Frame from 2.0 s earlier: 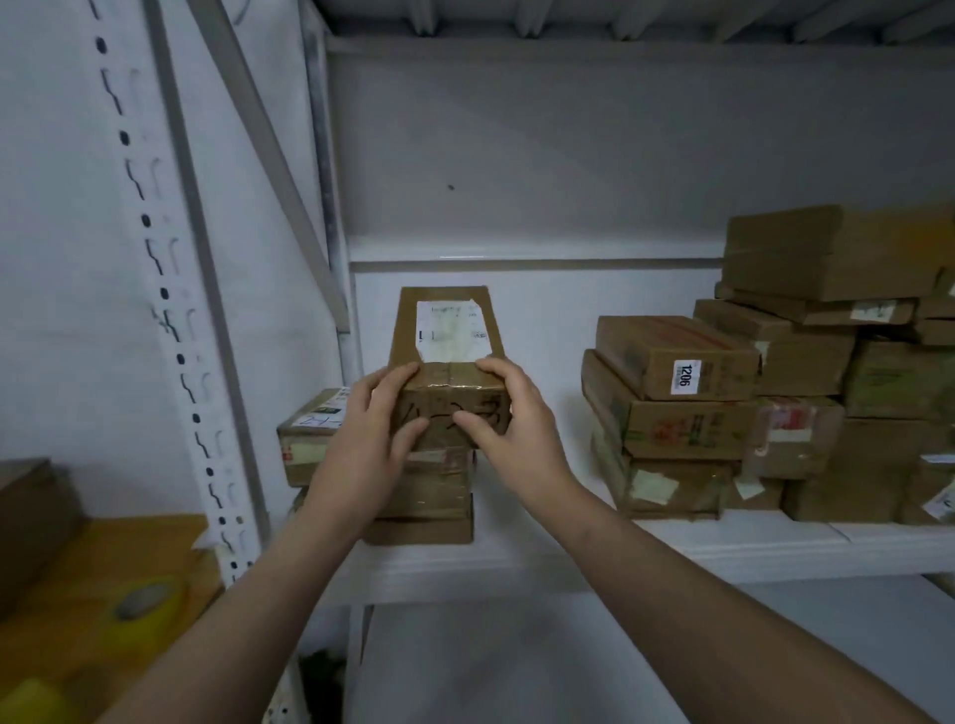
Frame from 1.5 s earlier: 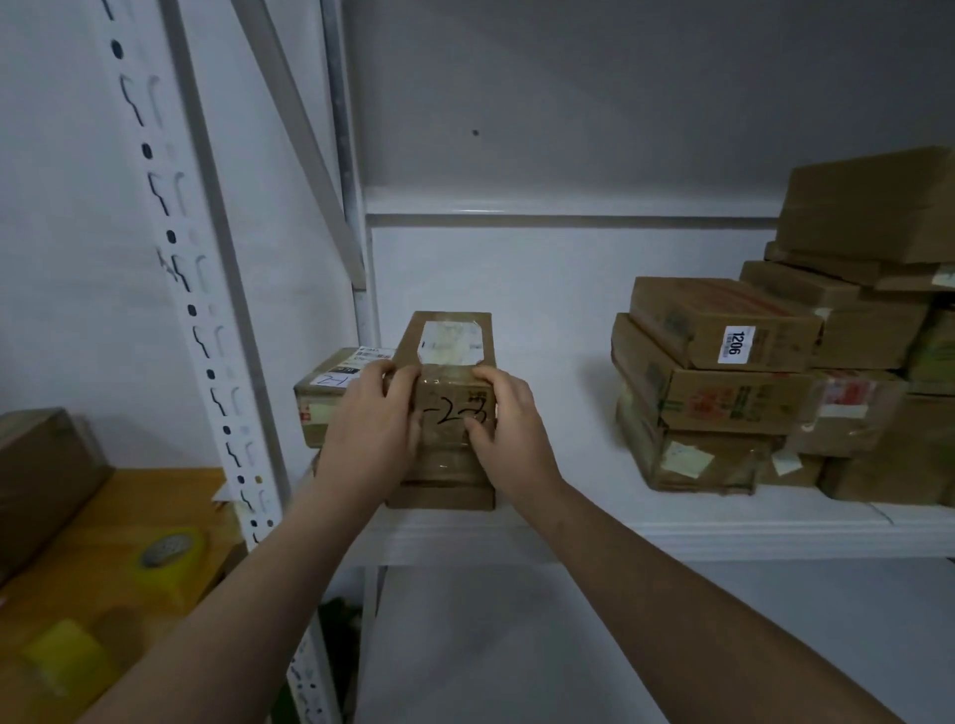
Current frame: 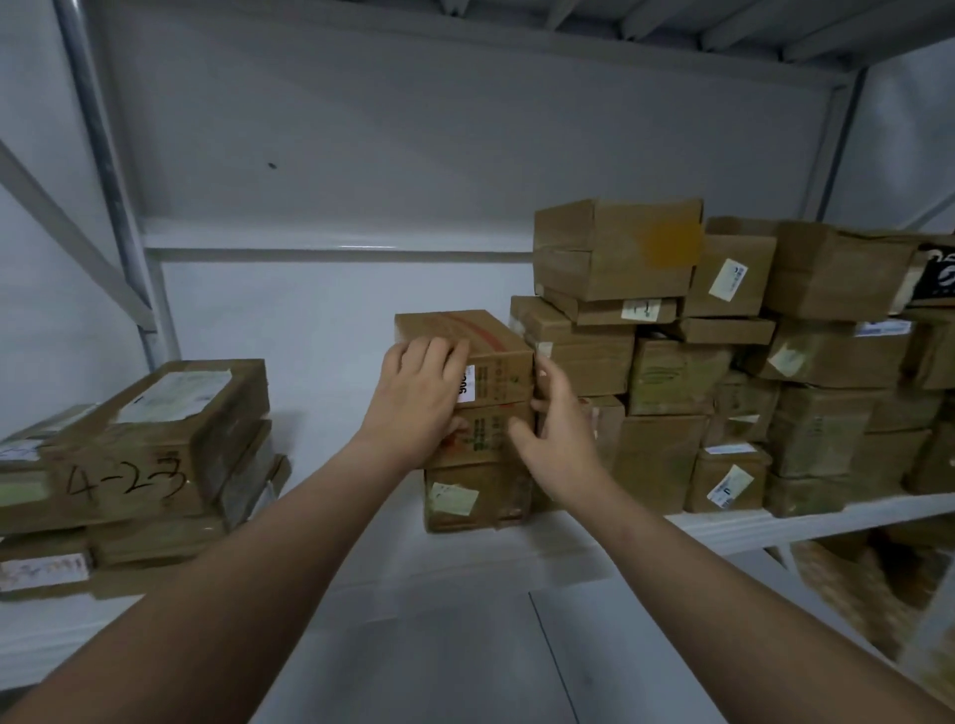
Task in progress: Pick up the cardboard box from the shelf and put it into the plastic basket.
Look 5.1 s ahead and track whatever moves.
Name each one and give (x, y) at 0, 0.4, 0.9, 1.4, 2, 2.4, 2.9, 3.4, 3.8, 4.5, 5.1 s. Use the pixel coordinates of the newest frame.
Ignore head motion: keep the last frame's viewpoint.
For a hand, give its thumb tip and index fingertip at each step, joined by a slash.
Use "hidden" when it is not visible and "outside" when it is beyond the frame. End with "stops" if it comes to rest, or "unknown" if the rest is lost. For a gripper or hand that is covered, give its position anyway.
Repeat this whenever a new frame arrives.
cardboard box with 1206 sticker: (469, 354) (429, 332) (365, 299) (340, 278) (262, 298) (134, 328) (155, 383) (176, 372) (153, 372) stops
cardboard box with red print and yellow note: (479, 433) (479, 433) (479, 433) (479, 433) (479, 433) (479, 433) (479, 433) (479, 433) (479, 433) (462, 399) (419, 404)
left hand: (455, 436)/(448, 352) (415, 384)/(384, 323) (243, 297)/(246, 277) (271, 321)/(224, 293) (154, 300)/(108, 277) (140, 423)/(72, 307) (127, 492)/(118, 371) (168, 463)/(138, 355) (214, 421)/(219, 364) (442, 461)/(450, 385) (405, 491)/(390, 430)
right hand: (508, 418)/(533, 353) (481, 399)/(509, 325) (392, 315)/(454, 260) (380, 307)/(435, 247) (346, 308)/(368, 274) (174, 340)/(219, 305) (136, 416)/(202, 355) (189, 431)/(223, 349) (297, 420)/(286, 388) (528, 442)/(525, 419) (473, 406)/(484, 410)

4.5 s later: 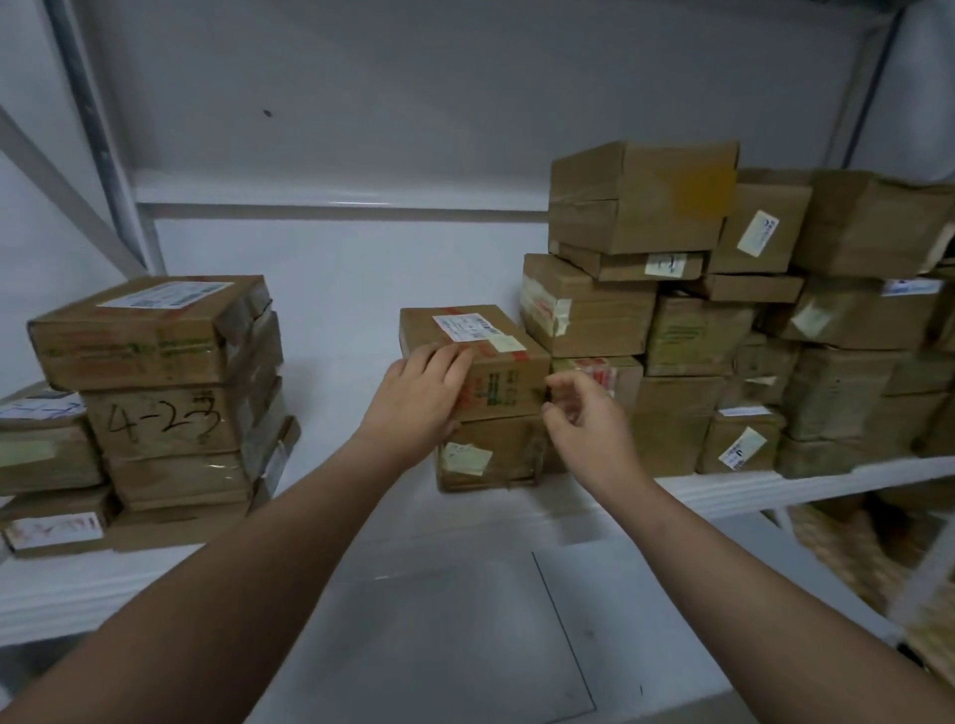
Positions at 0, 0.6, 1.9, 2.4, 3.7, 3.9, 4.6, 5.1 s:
cardboard box with red print and yellow note: (476, 358) (436, 362) (414, 440) (424, 435) outside outside outside outside
left hand: (456, 421)/(464, 344) (422, 450)/(407, 388) (343, 458)/(302, 399) (339, 460)/(303, 410) outside outside outside outside
right hand: (546, 401)/(542, 378) (492, 363)/(502, 368) (490, 473)/(541, 412) (514, 458)/(541, 405) outside outside outside outside

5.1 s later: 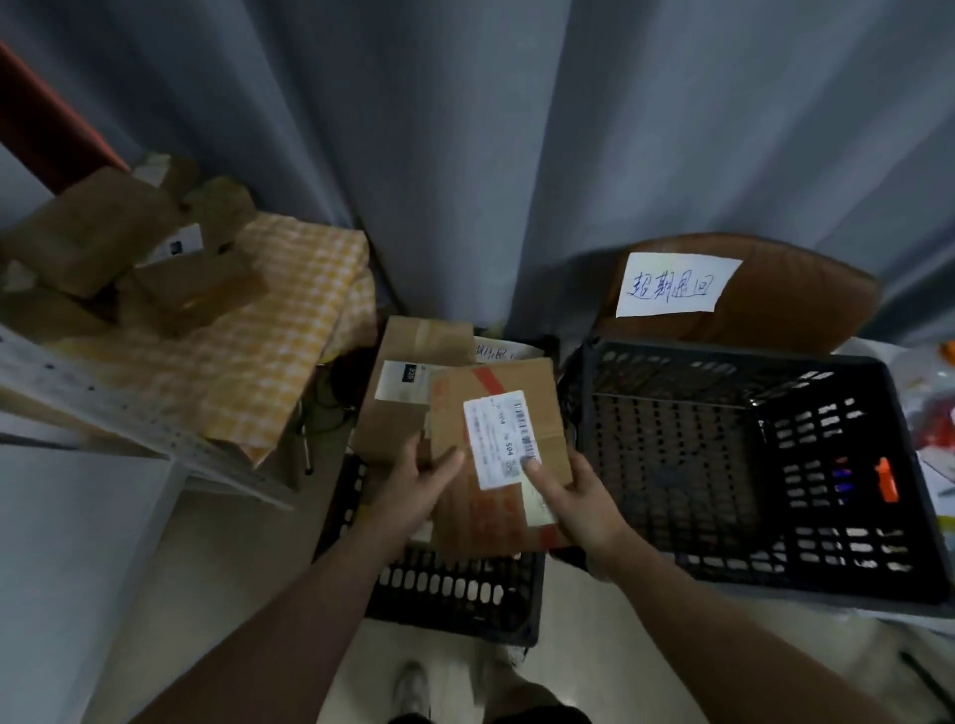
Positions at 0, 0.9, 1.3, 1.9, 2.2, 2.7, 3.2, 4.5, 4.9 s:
cardboard box with red print and yellow note: (497, 455) (403, 509) (404, 511) (383, 521) stops
left hand: (464, 446)/(427, 423) (356, 539)/(332, 511) (365, 554)/(356, 516) (365, 493)/(345, 449) (275, 477)/(215, 413) unknown
right hand: (519, 464)/(537, 445) (437, 529)/(462, 517) (437, 513)/(465, 510) (454, 462)/(468, 435) (375, 414)/(374, 368) unknown

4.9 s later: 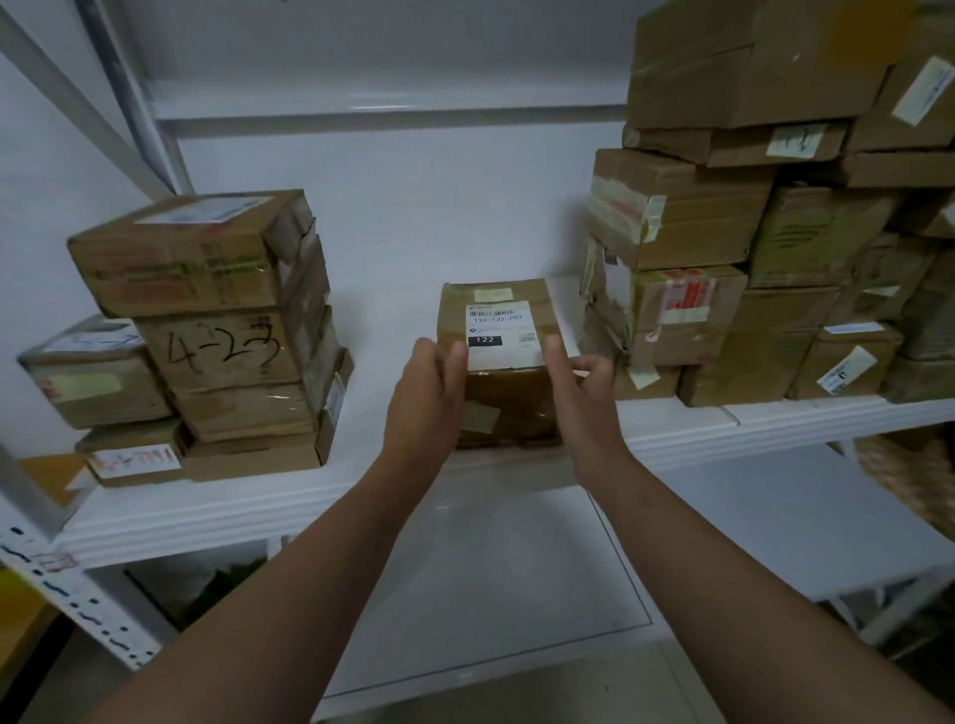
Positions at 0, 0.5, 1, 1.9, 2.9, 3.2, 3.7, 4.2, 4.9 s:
taped cardboard box with 122 label: (500, 360) (513, 296) (467, 346) (572, 442) outside outside outside outside outside
left hand: (460, 343)/(457, 370) (437, 339)/(429, 323) (409, 374)/(380, 330) (536, 487)/(482, 414) outside outside outside outside outside
right hand: (548, 341)/(561, 358) (536, 343)/(552, 300) (541, 356)/(544, 312) (577, 485)/(622, 419) outside outside outside outside outside

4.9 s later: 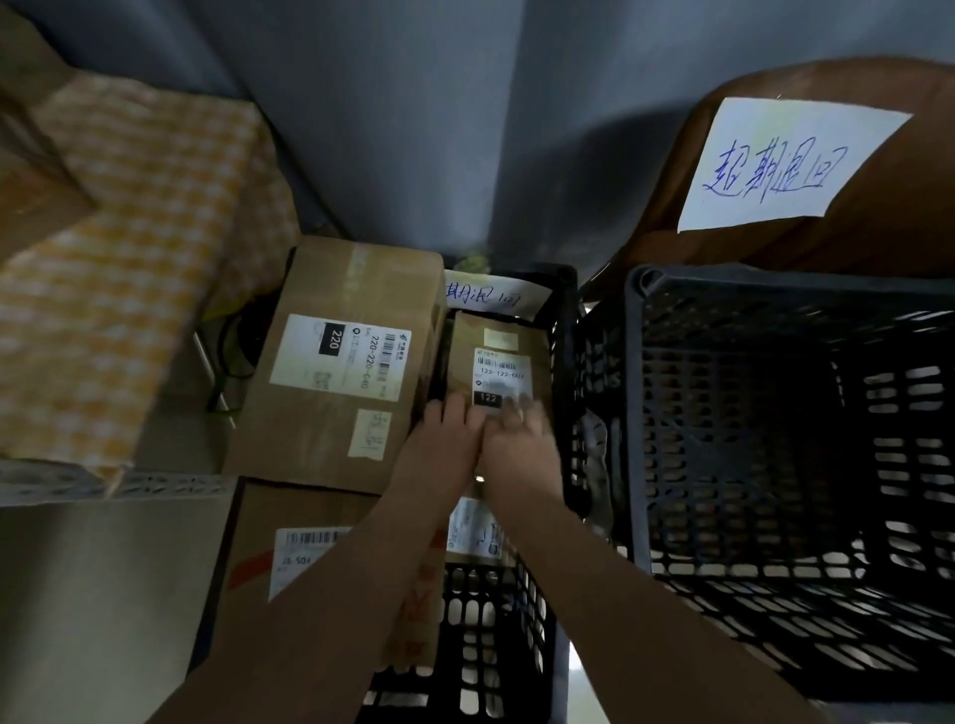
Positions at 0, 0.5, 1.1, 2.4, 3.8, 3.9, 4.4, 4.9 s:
taped cardboard box with 122 label: (498, 381) (481, 401) (482, 375) hidden hidden hidden hidden hidden
left hand: (468, 453)/(473, 416) (479, 462)/(498, 398) (472, 443)/(490, 385) unknown
right hand: (487, 452)/(490, 412) (522, 448)/(537, 386) (530, 444)/(542, 375) unknown

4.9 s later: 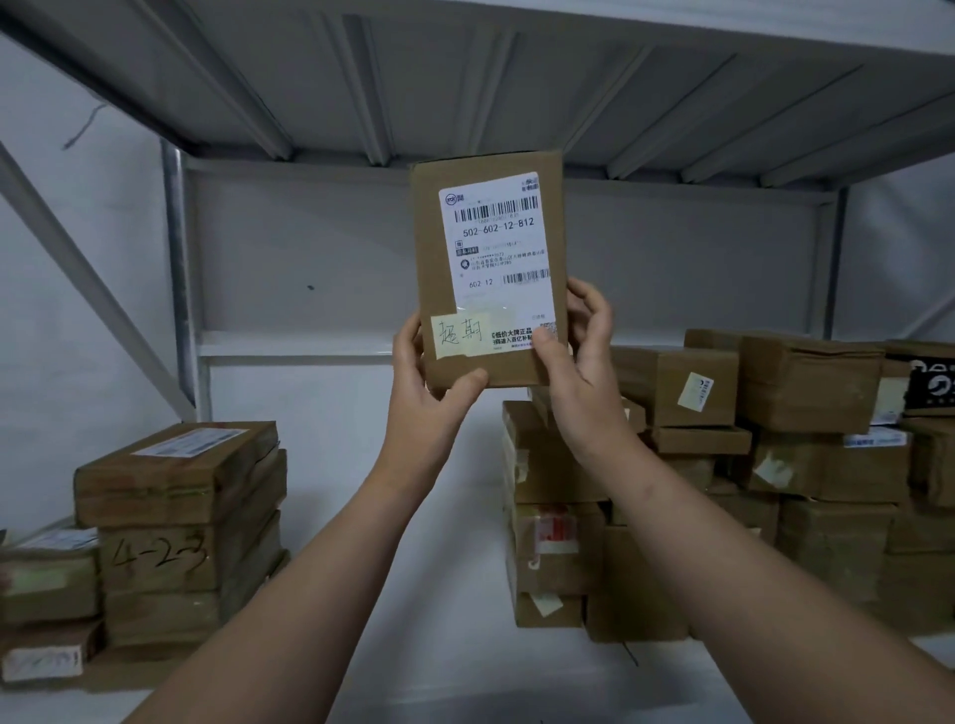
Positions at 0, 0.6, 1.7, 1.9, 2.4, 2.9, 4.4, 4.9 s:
cardboard box with orange patch and 502-602 label: (491, 269) (456, 326) hidden hidden outside hidden hidden outside
left hand: (481, 370)/(436, 310) (438, 439)/(384, 361) outside outside outside outside outside outside
right hand: (534, 326)/(561, 283) (481, 404)/(528, 343) outside outside unknown

